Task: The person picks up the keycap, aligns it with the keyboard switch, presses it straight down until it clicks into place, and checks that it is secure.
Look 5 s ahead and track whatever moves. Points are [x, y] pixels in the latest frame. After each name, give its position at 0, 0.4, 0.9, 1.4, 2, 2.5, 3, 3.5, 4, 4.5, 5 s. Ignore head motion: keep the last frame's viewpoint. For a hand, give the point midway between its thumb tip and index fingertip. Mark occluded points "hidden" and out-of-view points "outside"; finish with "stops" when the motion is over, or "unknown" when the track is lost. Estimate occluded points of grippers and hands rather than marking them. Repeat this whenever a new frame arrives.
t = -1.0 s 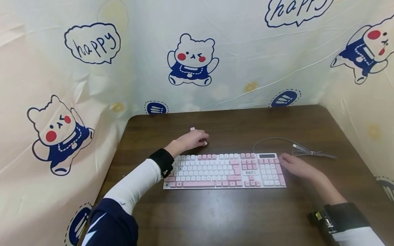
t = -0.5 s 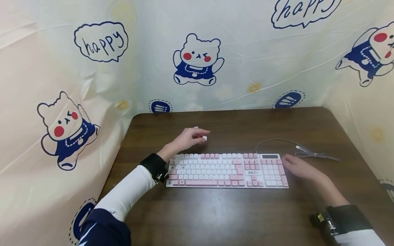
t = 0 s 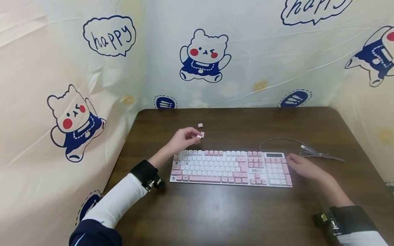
white keycap: [199, 137] [192, 144] [187, 160] stops
left hand: [195, 137] [188, 145] [182, 160] [182, 164] [182, 164] [181, 162] [179, 160] [182, 163] stops

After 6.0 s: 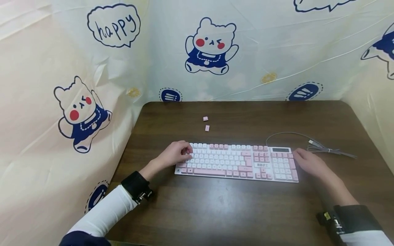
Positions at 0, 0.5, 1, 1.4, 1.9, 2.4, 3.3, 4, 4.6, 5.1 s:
left hand: [186, 156] [186, 156] [184, 153] [185, 150] [185, 150] [185, 150] [183, 147] [194, 123] [203, 118] [198, 122]

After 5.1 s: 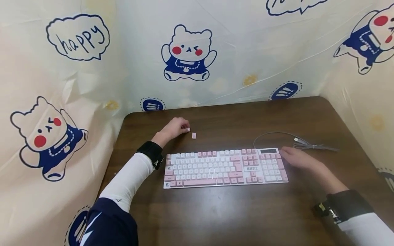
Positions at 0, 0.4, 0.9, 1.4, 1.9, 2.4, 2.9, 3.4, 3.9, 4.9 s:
pink keycap: [188, 129] [181, 136] [164, 162] [163, 182] stops
left hand: [183, 130] [175, 137] [159, 164] [156, 184] [157, 186] [158, 186] [158, 181] [158, 181] [153, 171] [187, 135]

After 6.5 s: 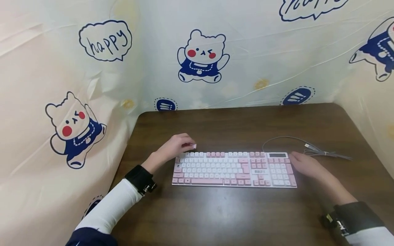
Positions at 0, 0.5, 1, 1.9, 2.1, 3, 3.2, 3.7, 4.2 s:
pink keycap: [193, 146] [178, 160] [177, 164] [178, 164] [177, 164] [178, 164] [178, 164] [179, 164] [179, 161]
left hand: [188, 148] [173, 161] stops

